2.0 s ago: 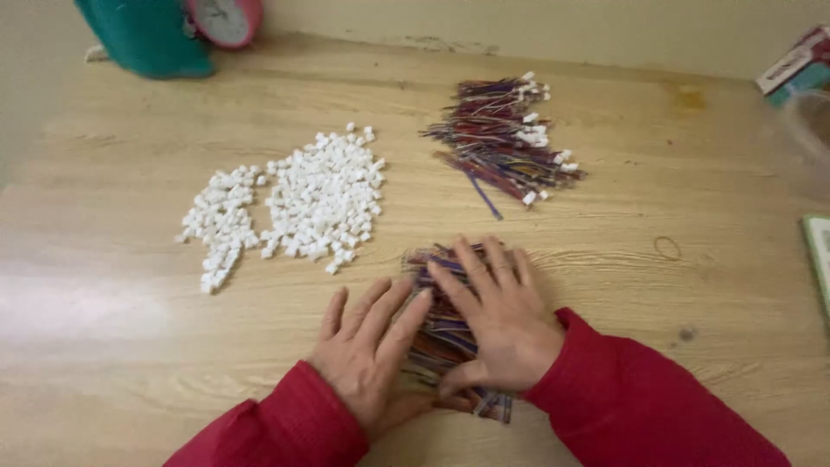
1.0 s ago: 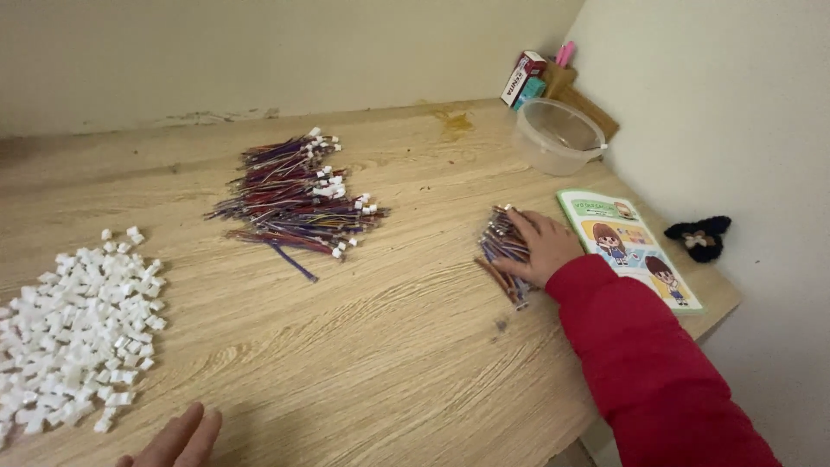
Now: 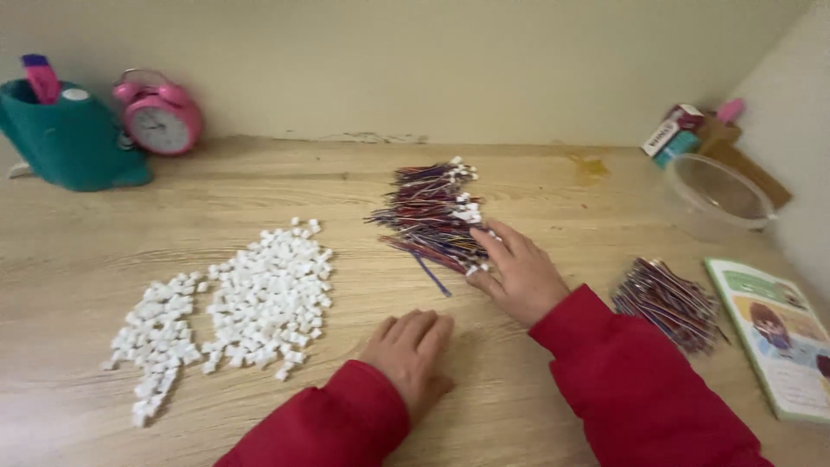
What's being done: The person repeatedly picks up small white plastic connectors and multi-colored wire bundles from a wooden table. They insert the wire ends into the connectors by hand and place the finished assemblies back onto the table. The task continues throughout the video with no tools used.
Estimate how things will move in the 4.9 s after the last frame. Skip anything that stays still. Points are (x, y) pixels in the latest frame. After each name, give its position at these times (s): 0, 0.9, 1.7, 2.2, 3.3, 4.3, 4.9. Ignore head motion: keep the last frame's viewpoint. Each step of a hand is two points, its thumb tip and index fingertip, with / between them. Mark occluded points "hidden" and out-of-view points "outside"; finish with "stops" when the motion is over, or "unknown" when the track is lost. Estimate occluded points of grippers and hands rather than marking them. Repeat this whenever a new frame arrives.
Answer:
large bundle of colored wires with white connectors: (432, 221) (433, 242) (427, 383) (406, 436) (400, 401) stops
red and orange wire pair: hidden hidden hidden hidden (387, 312) (390, 270) (391, 268)
left hand: (449, 388)/(448, 319) (440, 378)/(451, 365) (378, 373)/(385, 330) (289, 344)/(303, 294) (286, 250)/(289, 241) (315, 262)/(310, 252) (311, 238)/(312, 237)
right hand: (470, 274)/(475, 230) (416, 193)/(426, 181) (398, 297)/(418, 268) (384, 337)/(406, 303) (394, 308)/(401, 305) (398, 274)/(390, 277) (402, 272)/(393, 274)

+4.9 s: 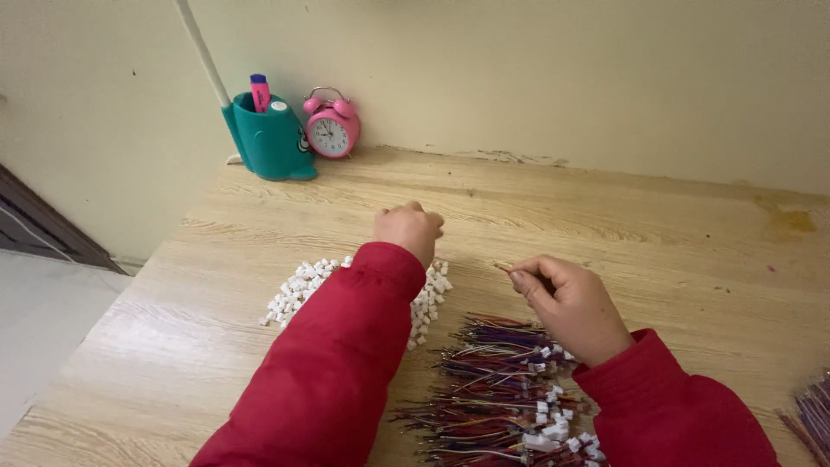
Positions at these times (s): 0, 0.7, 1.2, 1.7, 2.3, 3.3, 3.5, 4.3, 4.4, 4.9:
red and orange wire pair: (508, 270) (506, 268) (502, 273) (501, 272) (508, 272) (508, 280) (509, 281) (507, 282) (515, 274) (531, 274)
small white plastic connector: hidden hidden hidden hidden (492, 275) (493, 278) (493, 278) (497, 281) (502, 272) (518, 273)
left hand: (434, 233)/(435, 234) (494, 277)/(493, 267) (492, 275)/(491, 268) (496, 274)/(494, 268) (495, 284)/(493, 266) (486, 280)/(493, 266) (486, 281)/(493, 267) (493, 284)/(494, 270) (484, 271)/(478, 253) (446, 272)/(445, 260)
right hand: (519, 275)/(509, 276) (517, 268)/(508, 274) (519, 275)/(509, 285) (510, 279)/(504, 275) (519, 275)/(513, 278) (518, 284)/(515, 293) (519, 287)/(518, 296) (514, 283)/(513, 297) (523, 278)/(519, 283) (536, 277)/(537, 275)

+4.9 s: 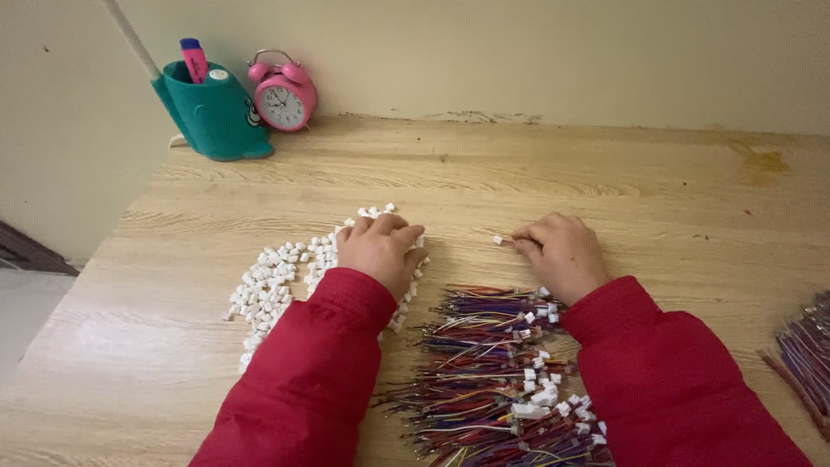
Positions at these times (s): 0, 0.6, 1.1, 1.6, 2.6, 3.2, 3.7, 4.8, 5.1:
dark and white wire pair: hidden hidden (486, 281) (480, 258) (492, 247) (490, 248) (491, 249) (494, 251) (489, 244)
left hand: (422, 246)/(420, 233) (422, 256)/(421, 246) (422, 249)/(422, 243) (453, 255)/(461, 236) (472, 251)/(479, 232) (468, 244)/(473, 228) (469, 250)/(471, 231) (480, 259)/(478, 239) (476, 257)/(467, 223)
right hand: (517, 243)/(517, 241) (488, 293)/(497, 291) (494, 278)/(495, 282) (500, 259)/(492, 268) (509, 252)/(505, 257) (508, 251)/(508, 259) (509, 252)/(509, 261) (504, 251)/(512, 263) (499, 241)/(495, 250)

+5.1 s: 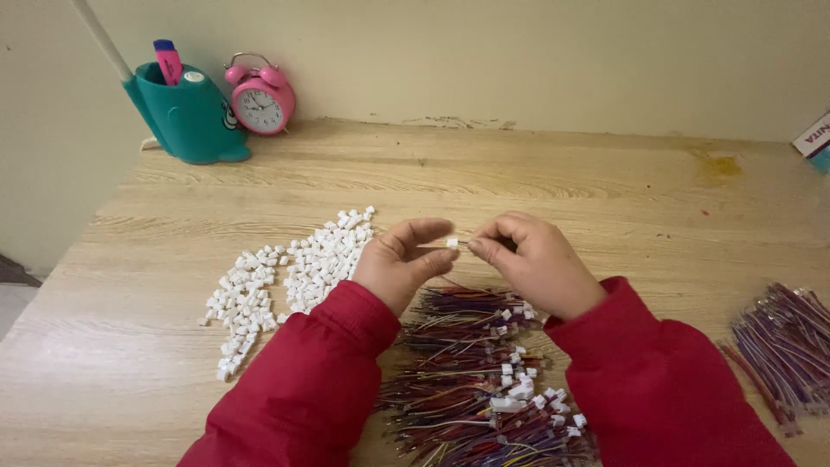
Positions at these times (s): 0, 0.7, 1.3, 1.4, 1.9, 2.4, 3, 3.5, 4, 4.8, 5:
yellow and orange wire pair: hidden hidden (457, 273) (459, 266) (460, 255) (451, 245) (454, 251) (453, 249) (461, 243) stops
left hand: (455, 258)/(446, 225) (445, 278)/(437, 274) (443, 270)/(435, 264) (444, 256)/(440, 252) (448, 254)/(447, 254) (439, 242)/(439, 245) (411, 269)/(406, 262) (425, 238)/(425, 236) (439, 232)/(450, 230) stops
right hand: (476, 241)/(473, 251) (482, 257)/(483, 252) (464, 274)/(464, 278) (469, 266)/(468, 279) (476, 258)/(472, 271) (462, 246)/(458, 253) (468, 257)/(464, 262) (469, 253)/(463, 258) (474, 247)/(468, 249) stops

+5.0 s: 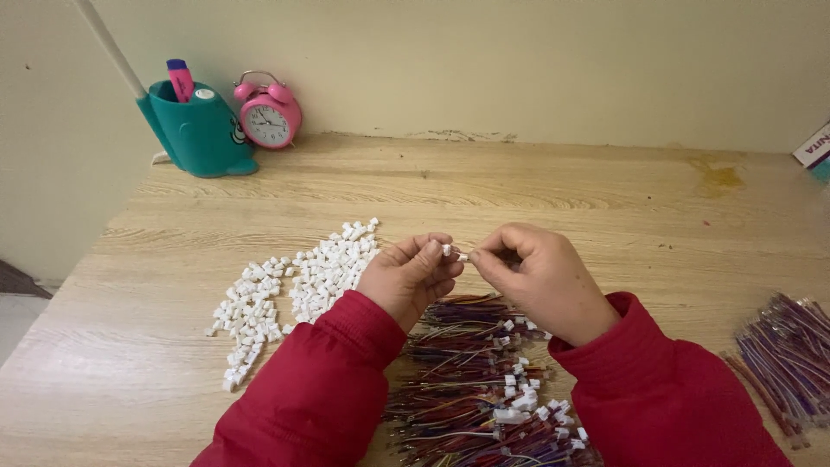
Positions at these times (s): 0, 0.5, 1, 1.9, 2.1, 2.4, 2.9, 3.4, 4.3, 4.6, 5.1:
yellow and orange wire pair: (466, 250) (464, 252) (465, 255) (468, 253) (475, 263) (485, 260) hidden hidden hidden hidden hidden
small white plastic connector: (446, 249) (446, 250) (454, 255) (455, 253) (462, 260) (472, 257) (468, 264) (468, 264) (468, 264) hidden hidden
dark red wire pair: hidden hidden hidden hidden hidden hidden (454, 299) (455, 284) (463, 270) (461, 265) (460, 260)
left hand: (437, 243)/(446, 240) (439, 245)/(447, 239) (446, 251)/(452, 244) (437, 243)/(440, 237) (431, 287)/(435, 279) (434, 299)/(435, 291) (435, 303)/(435, 298) (427, 269)/(442, 258) (445, 261)/(446, 257) (445, 258)/(448, 257) (447, 254)/(450, 258)
right hand: (476, 254)/(474, 260) (473, 254)/(475, 263) (471, 260)/(475, 267) (477, 254)/(474, 256) (486, 264)/(482, 267) (491, 267)/(490, 263) (463, 301)/(465, 294) (475, 285)/(476, 292) (484, 272)/(480, 281) (475, 266)/(469, 274) (468, 268)/(463, 267)

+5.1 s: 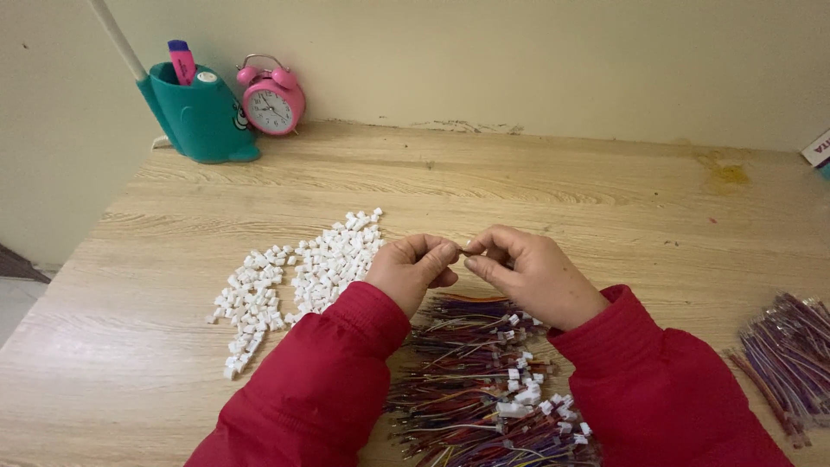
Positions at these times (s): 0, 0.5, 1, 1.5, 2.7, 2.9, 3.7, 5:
left hand: (451, 246)/(454, 250) (450, 247)/(454, 248) (447, 249)/(455, 233) (451, 248)/(453, 234) (456, 251)/(457, 246) (448, 245)/(453, 237) (461, 261)/(463, 239) (447, 251)/(447, 237)

